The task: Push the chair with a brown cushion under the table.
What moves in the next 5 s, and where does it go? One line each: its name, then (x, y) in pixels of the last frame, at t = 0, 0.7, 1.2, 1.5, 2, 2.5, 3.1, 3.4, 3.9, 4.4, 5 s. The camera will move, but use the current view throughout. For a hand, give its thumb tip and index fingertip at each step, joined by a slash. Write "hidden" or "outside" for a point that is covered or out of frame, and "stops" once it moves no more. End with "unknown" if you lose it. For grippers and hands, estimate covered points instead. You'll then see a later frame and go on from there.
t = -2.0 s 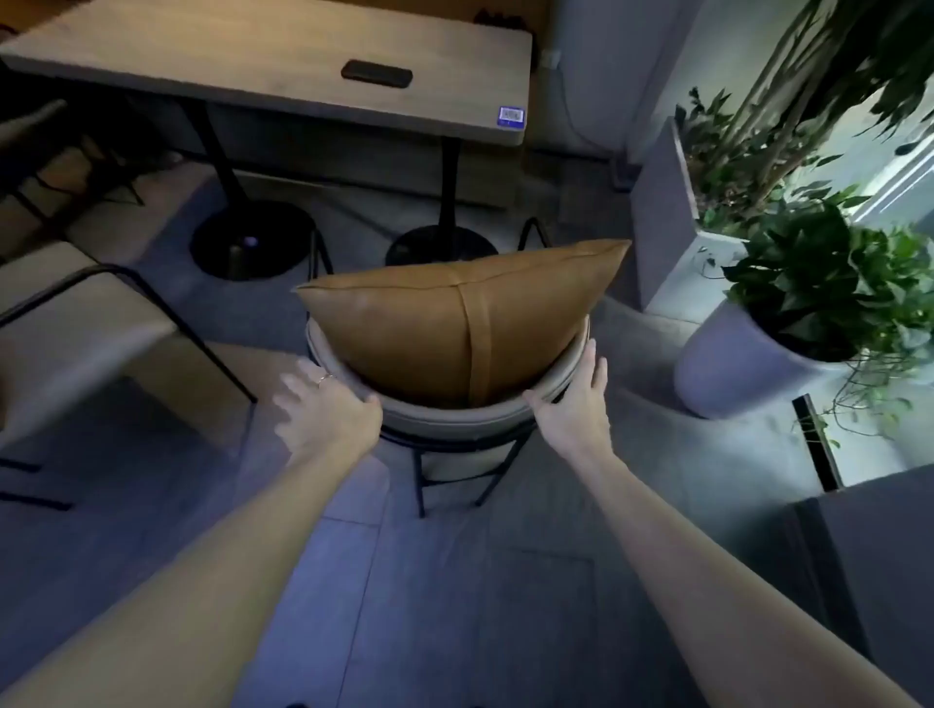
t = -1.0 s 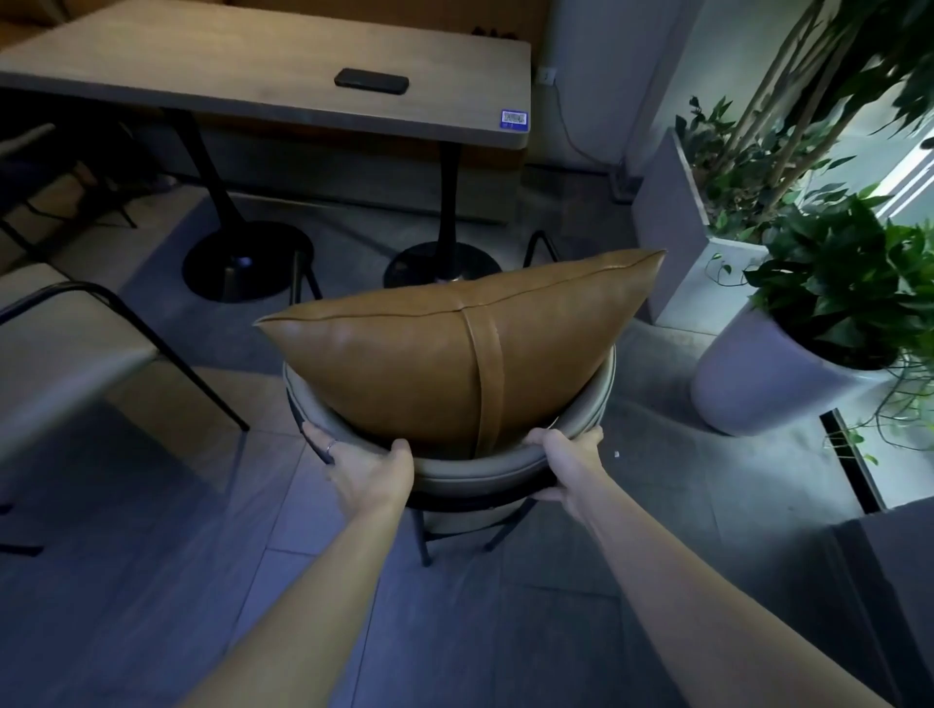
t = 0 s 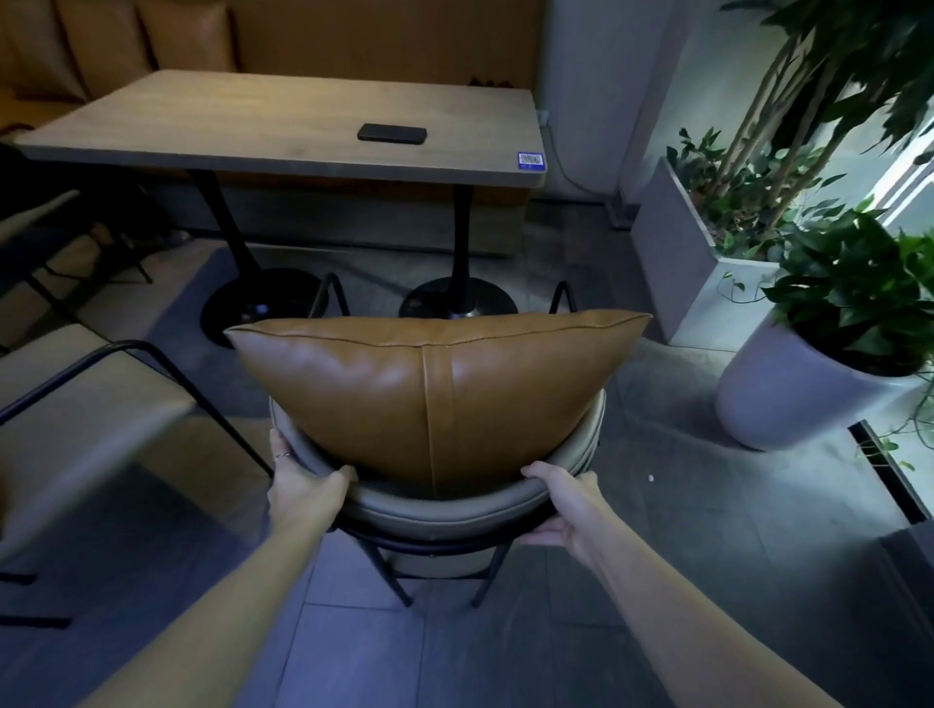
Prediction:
grey chair with brown cushion: (441, 467) (433, 410) (439, 413) (442, 409) (424, 373) (419, 332) (426, 305) (422, 299) (419, 296) (419, 306) (418, 313)
left hand: (347, 473)/(275, 421) (357, 400)/(281, 365) (368, 405)/(290, 366) (366, 395)/(295, 355) (356, 355)/(289, 320) (353, 309)/(295, 280) (365, 275)/(310, 250) (367, 269)/(311, 244) (348, 251)/(320, 226) (400, 288)/(357, 298) (402, 296)/(371, 301)
right hand: (515, 473)/(558, 463) (507, 404)/(546, 405) (520, 414)/(561, 411) (513, 407)/(550, 408) (491, 364)/(525, 372) (478, 317)/(512, 330) (479, 285)/(516, 301) (485, 276)/(551, 250) (502, 264)/(523, 226) (505, 270)/(548, 262) (505, 280)/(542, 272)

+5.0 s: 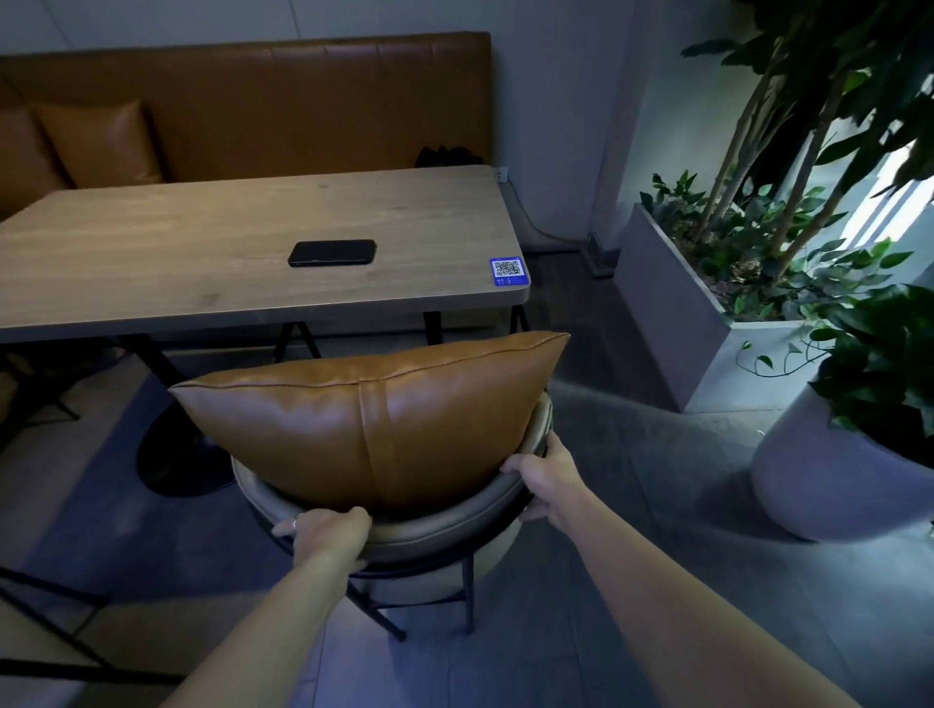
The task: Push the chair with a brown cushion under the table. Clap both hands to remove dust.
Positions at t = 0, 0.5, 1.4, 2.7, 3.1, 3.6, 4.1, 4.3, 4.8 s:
grey chair with brown cushion: (391, 498) (393, 497) (382, 500) (413, 475) stops
left hand: (361, 521)/(319, 523) (278, 474)/(204, 426) (488, 428)/(451, 335) (272, 335)/(247, 251) unknown
right hand: (504, 470)/(549, 433) (487, 476)/(552, 442) (489, 476)/(540, 439) (464, 351)/(496, 259) unknown

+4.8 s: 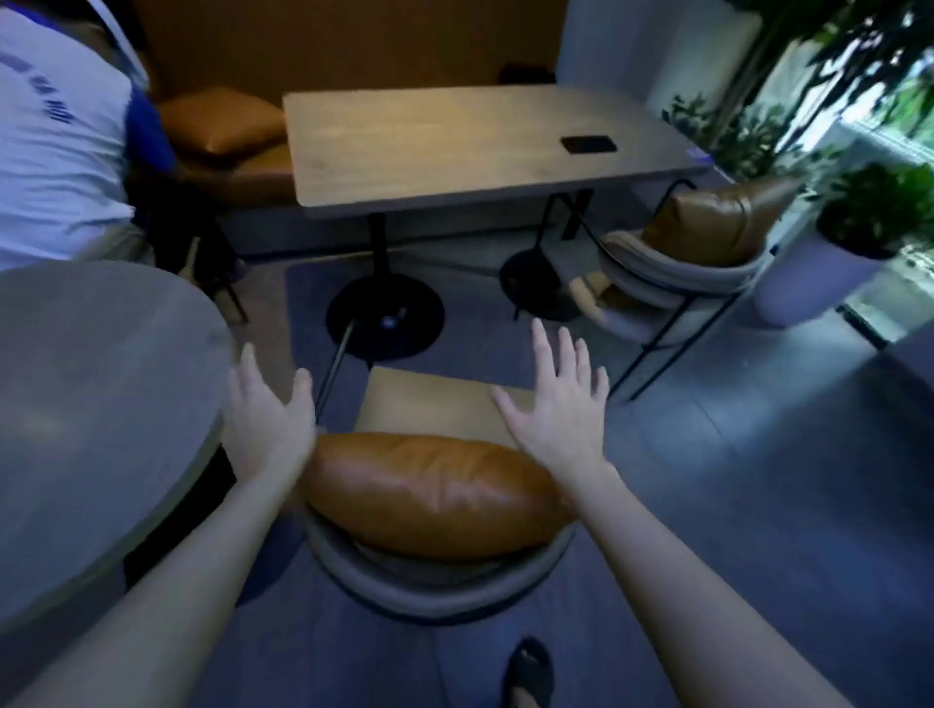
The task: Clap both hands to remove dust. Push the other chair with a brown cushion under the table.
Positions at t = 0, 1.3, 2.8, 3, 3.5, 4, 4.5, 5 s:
grey chair with brown cushion: (438, 504) (444, 514) (425, 385) (430, 370) (442, 345) (447, 330) (440, 332) (425, 321)
left hand: (300, 365)/(244, 341) (347, 529)/(321, 471) (341, 391)/(314, 357) (345, 374)/(319, 341) (366, 344)/(336, 311) (377, 331)/(344, 298) (371, 334)/(339, 299) (379, 328)/(337, 297)
right hand: (494, 384)/(540, 322) (516, 557)/(574, 519) (483, 382)/(505, 349) (483, 365)/(506, 332) (499, 340)/(516, 310) (501, 323)/(519, 295) (498, 328)/(518, 299) (436, 304)/(420, 232)

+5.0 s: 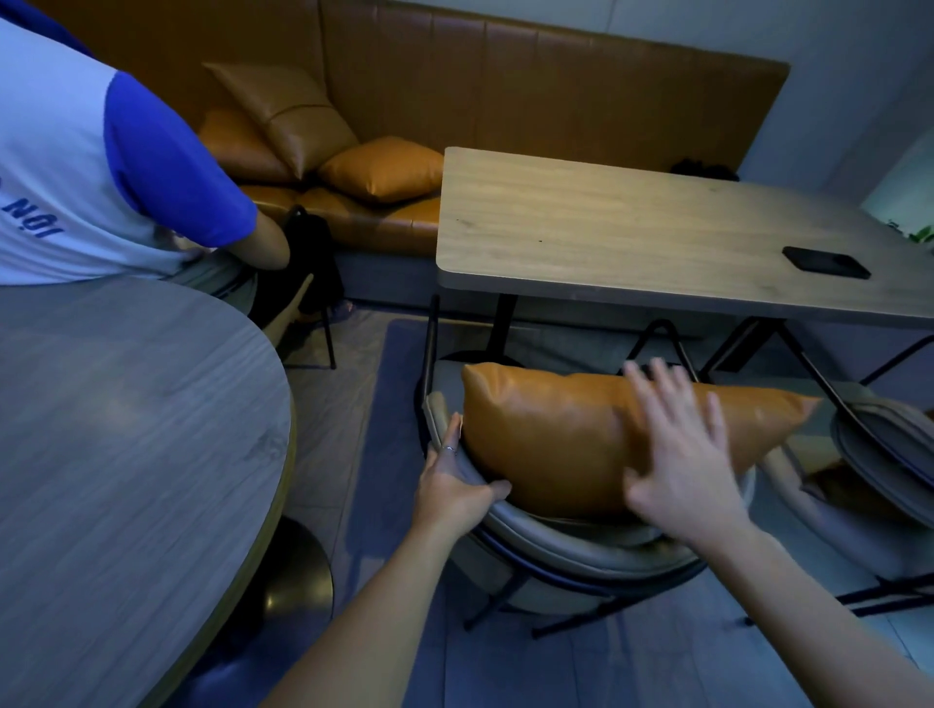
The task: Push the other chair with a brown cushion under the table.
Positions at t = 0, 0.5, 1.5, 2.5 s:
left hand: (509, 479)/(456, 408) (506, 479)/(449, 409) (505, 478)/(426, 427) (498, 465)/(435, 430)
right hand: (618, 472)/(630, 355) (517, 467)/(545, 368) (521, 460)/(544, 382) (535, 435)/(563, 355)

